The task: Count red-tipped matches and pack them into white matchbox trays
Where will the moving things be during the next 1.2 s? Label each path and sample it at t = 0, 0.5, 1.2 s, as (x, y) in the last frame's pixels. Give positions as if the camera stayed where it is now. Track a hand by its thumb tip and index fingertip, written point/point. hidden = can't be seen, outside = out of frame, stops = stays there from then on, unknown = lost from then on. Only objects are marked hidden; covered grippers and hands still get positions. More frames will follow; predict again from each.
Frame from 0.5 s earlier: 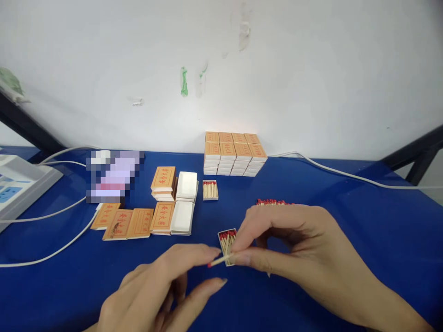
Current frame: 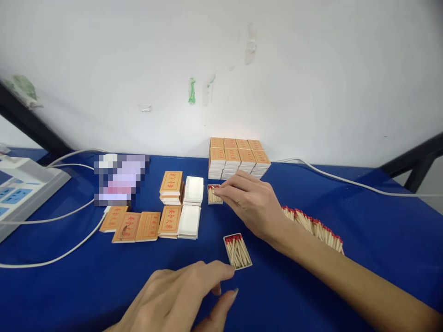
right hand: (222, 189)/(215, 196) (229, 202)/(226, 201) (232, 269)/(227, 232)

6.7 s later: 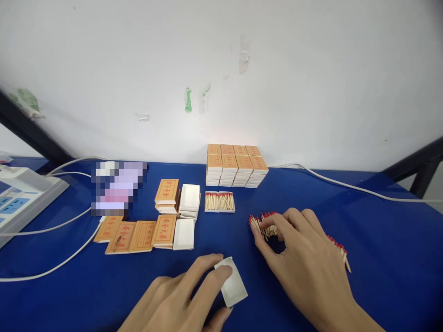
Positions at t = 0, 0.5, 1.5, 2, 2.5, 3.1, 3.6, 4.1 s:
small bunch of red-tipped matches: (255, 226) (255, 225) (245, 233) (247, 231) stops
right hand: (257, 222)/(268, 234) (259, 219)/(269, 232) (240, 231)/(257, 240) (248, 225)/(258, 238) (256, 222)/(265, 231) (256, 225)/(266, 239) (261, 223)/(267, 234) (258, 224)/(265, 235)

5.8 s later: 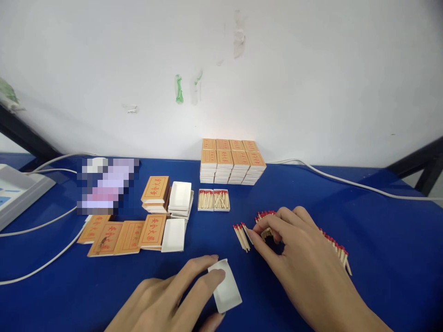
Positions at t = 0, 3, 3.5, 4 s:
red-tipped match: hidden (260, 226) (251, 232) (250, 231)
right hand: (253, 228)/(259, 243) (263, 222)/(266, 228) (257, 227)/(262, 235) (255, 230)/(261, 242)

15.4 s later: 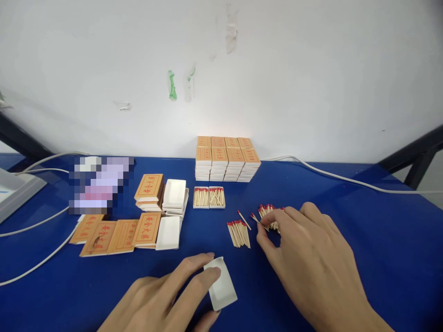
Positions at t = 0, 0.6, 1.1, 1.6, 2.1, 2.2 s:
red-tipped match: (256, 219) (248, 220) (249, 228) (250, 235) stops
left hand: (207, 302)/(216, 270) (212, 306)/(218, 273) (212, 301)/(217, 268) (213, 309)/(218, 273) (213, 313)/(218, 273) (210, 308)/(216, 272)
right hand: (269, 222)/(268, 233) (252, 224)/(257, 233) (242, 225)/(248, 242) (251, 222)/(255, 232) (253, 220)/(254, 230) (258, 222)/(258, 232)

